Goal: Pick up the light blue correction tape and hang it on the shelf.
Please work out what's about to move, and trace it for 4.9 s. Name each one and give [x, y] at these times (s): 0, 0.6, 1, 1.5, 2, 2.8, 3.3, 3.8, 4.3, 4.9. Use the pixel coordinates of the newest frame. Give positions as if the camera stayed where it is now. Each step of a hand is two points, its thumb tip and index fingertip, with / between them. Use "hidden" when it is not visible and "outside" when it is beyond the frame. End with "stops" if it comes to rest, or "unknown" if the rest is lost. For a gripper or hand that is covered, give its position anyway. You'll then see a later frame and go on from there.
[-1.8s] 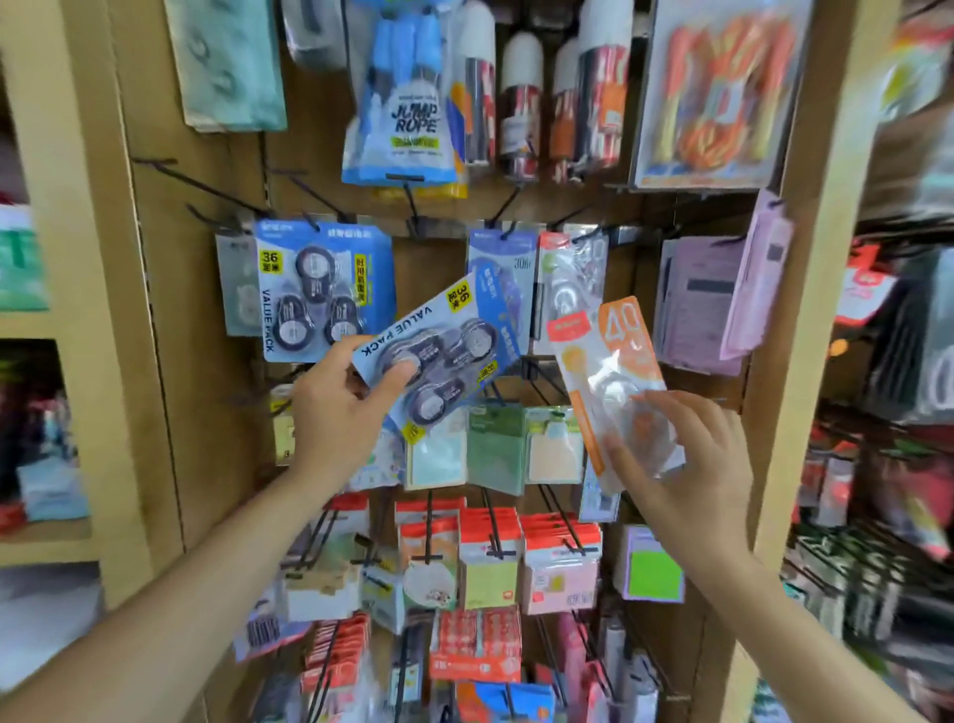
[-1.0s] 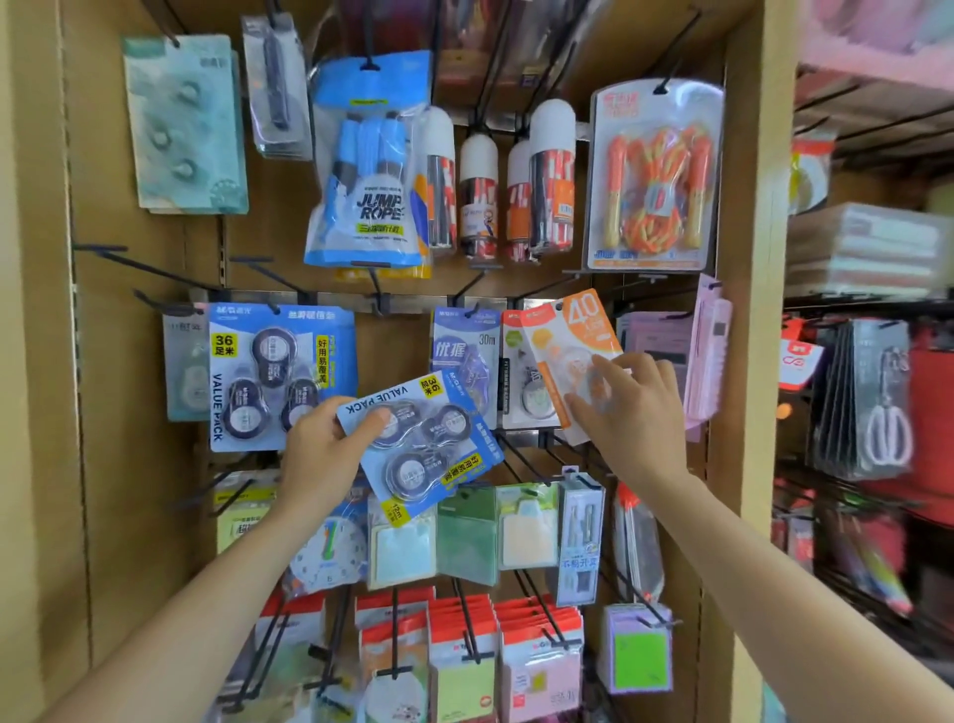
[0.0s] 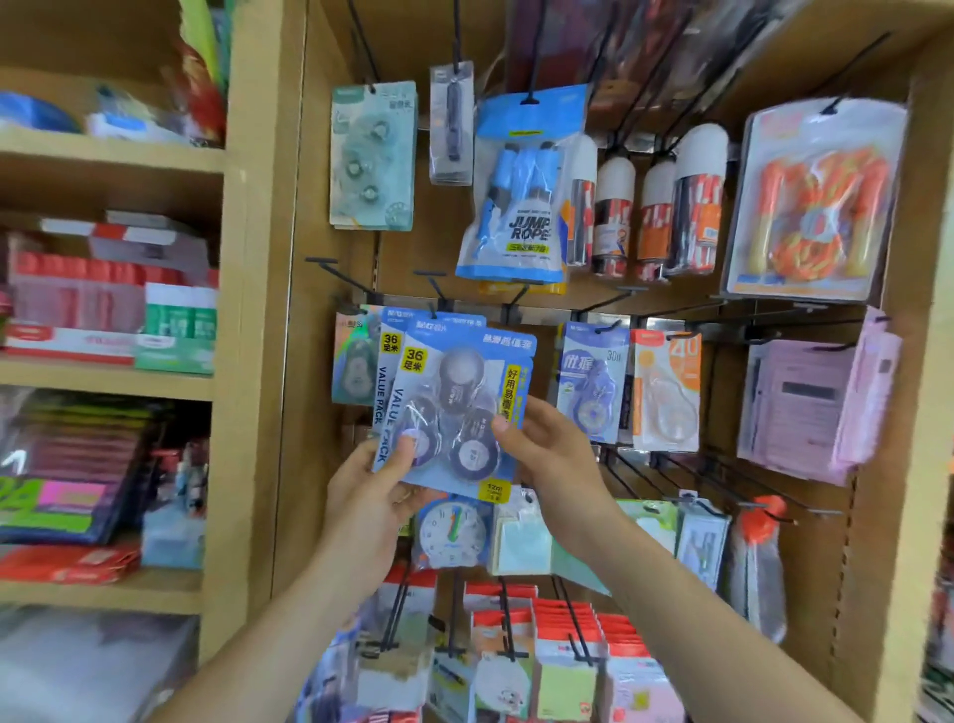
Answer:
blue correction tape value pack: [456, 413] [419, 365] [421, 373] [423, 367] [429, 372] [421, 373] stops
left hand: [412, 439]/[416, 440] [275, 395]/[245, 342] [278, 404]/[246, 338] [280, 415]/[249, 346] [266, 419]/[250, 349] [191, 522]/[213, 492] outside outside outside outside
right hand: [491, 425]/[494, 405] [435, 368]/[442, 349] [443, 382]/[452, 366] [446, 369]/[462, 352] [447, 370]/[457, 360] [210, 662]/[232, 608] outside outside outside outside

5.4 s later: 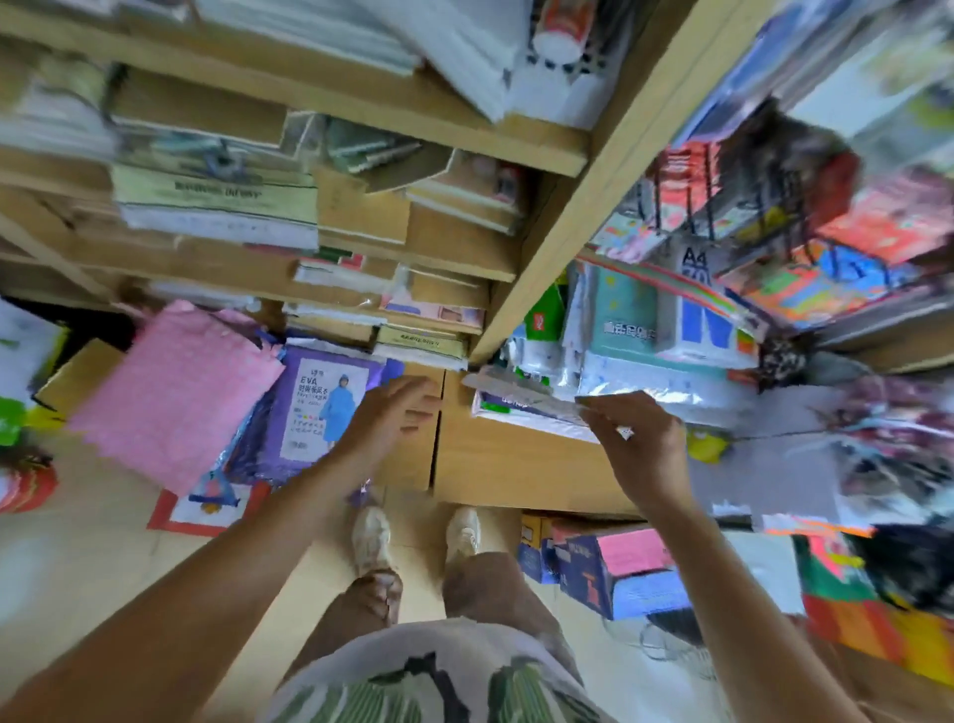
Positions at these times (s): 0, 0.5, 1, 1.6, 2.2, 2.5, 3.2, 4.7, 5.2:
light blue correction tape pack: [529, 398] [690, 349] outside hidden hidden hidden hidden hidden hidden
left hand: [428, 383]/[441, 393] [679, 348]/[672, 329] outside unknown
right hand: [589, 412]/[583, 400] [804, 366]/[803, 342] outside unknown

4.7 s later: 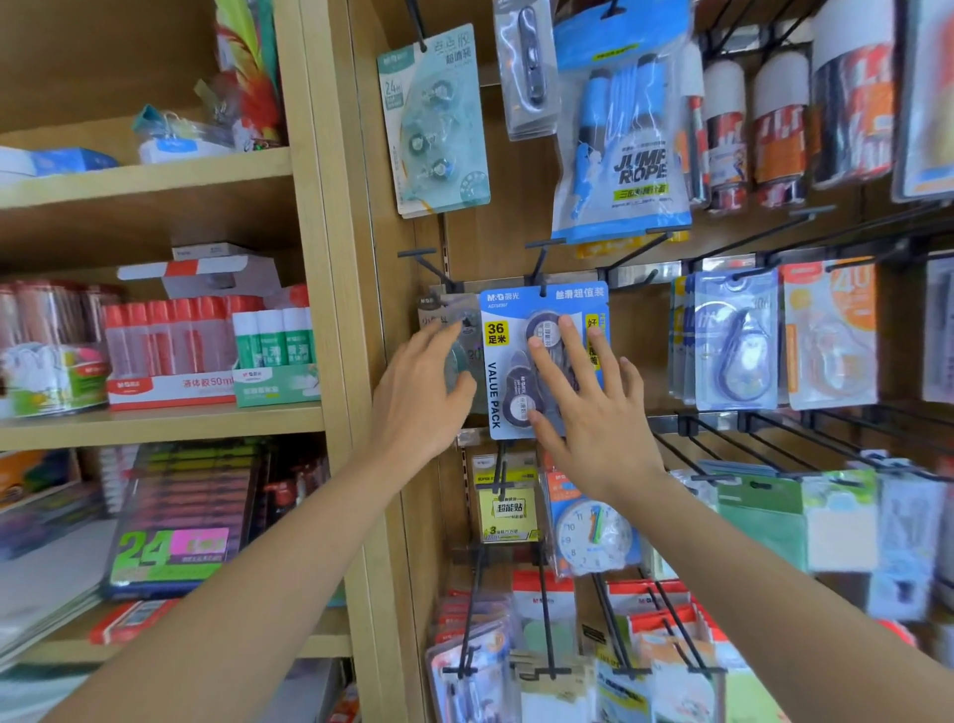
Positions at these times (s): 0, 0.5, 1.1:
left hand: [464, 369]/[453, 314] [378, 428]/[386, 384] [388, 434]/[362, 349]

